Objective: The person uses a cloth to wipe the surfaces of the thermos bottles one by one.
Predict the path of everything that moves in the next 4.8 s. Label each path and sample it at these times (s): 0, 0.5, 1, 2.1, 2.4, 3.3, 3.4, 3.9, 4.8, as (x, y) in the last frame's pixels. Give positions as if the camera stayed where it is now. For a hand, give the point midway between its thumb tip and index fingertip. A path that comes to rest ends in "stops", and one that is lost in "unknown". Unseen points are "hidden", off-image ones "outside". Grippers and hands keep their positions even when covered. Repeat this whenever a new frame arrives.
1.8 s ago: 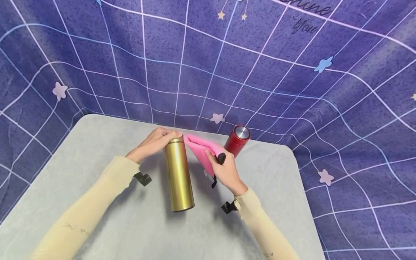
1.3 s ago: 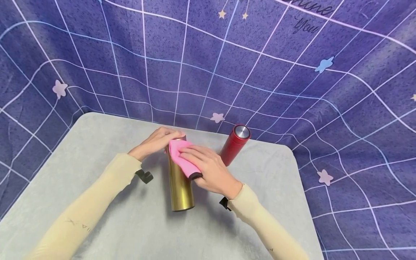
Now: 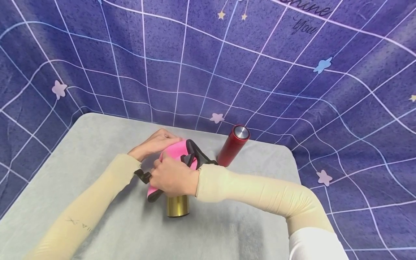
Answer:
gold thermos bottle: (177, 186) (179, 183) (178, 177) (180, 175) (180, 173) (178, 162) (178, 160) (179, 162) (174, 149)
pink cloth with black trim: (174, 164) (175, 169) (177, 179) (180, 185) (183, 184) (184, 180) (182, 176) (203, 158) (200, 142)
left hand: (173, 145) (176, 144) (175, 146) (172, 142) (171, 140) (168, 131) (167, 130) (166, 129) (168, 132)
right hand: (159, 183) (161, 193) (163, 206) (170, 216) (171, 212) (169, 199) (171, 190) (195, 147) (197, 130)

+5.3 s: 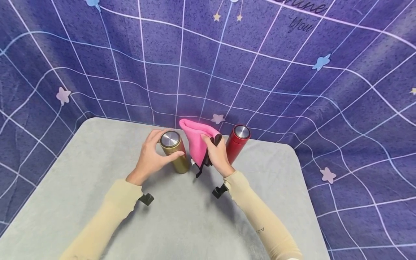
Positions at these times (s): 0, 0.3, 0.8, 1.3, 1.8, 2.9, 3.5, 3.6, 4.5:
pink cloth with black trim: (200, 142) (199, 141) (193, 135) (189, 137) (189, 136) (184, 143) (185, 141) (185, 140) (182, 136)
left hand: (173, 142) (174, 147) (177, 152) (178, 150) (178, 150) (172, 149) (171, 150) (171, 151) (177, 152)
right hand: (196, 131) (196, 131) (185, 130) (183, 138) (186, 139) (172, 156) (174, 151) (175, 151) (176, 145)

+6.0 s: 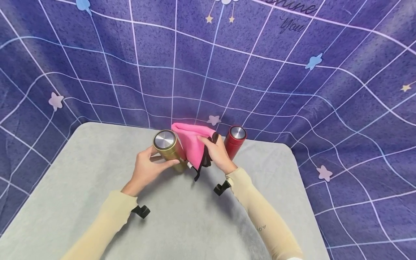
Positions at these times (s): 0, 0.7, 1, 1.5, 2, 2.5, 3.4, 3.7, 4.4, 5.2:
gold thermos bottle: (171, 150) (152, 147) (154, 149) (153, 151) (156, 155) (156, 154) (164, 159) (166, 161) (165, 163) (164, 164)
pink cloth with black trim: (194, 144) (201, 150) (195, 151) (194, 154) (189, 161) (186, 166) (191, 166) (196, 165) (197, 163) (214, 185)
left hand: (168, 153) (150, 151) (152, 154) (151, 156) (153, 158) (152, 154) (163, 159) (165, 160) (165, 164) (160, 166)
right hand: (192, 133) (198, 140) (192, 142) (188, 143) (190, 147) (188, 150) (192, 154) (194, 152) (195, 154) (217, 171)

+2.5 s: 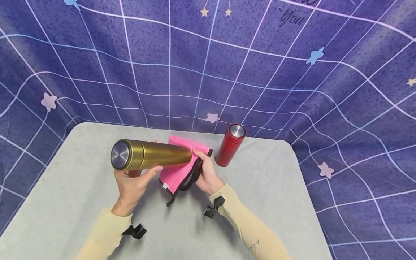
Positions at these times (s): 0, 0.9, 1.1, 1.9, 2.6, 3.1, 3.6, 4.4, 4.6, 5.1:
gold thermos bottle: (152, 155) (161, 161) (162, 162) (161, 165) (161, 165) (160, 157) (161, 147) (164, 144) stops
pink cloth with black trim: (184, 166) (190, 166) (194, 165) (196, 163) (213, 186) (239, 186) (265, 175) (268, 154) (268, 149) (269, 160)
left hand: (148, 156) (160, 161) (162, 162) (161, 166) (157, 167) (157, 156) (158, 145) (162, 142) stops
right hand: (185, 150) (190, 153) (192, 152) (193, 153) (215, 171) (242, 172) (265, 160) unknown

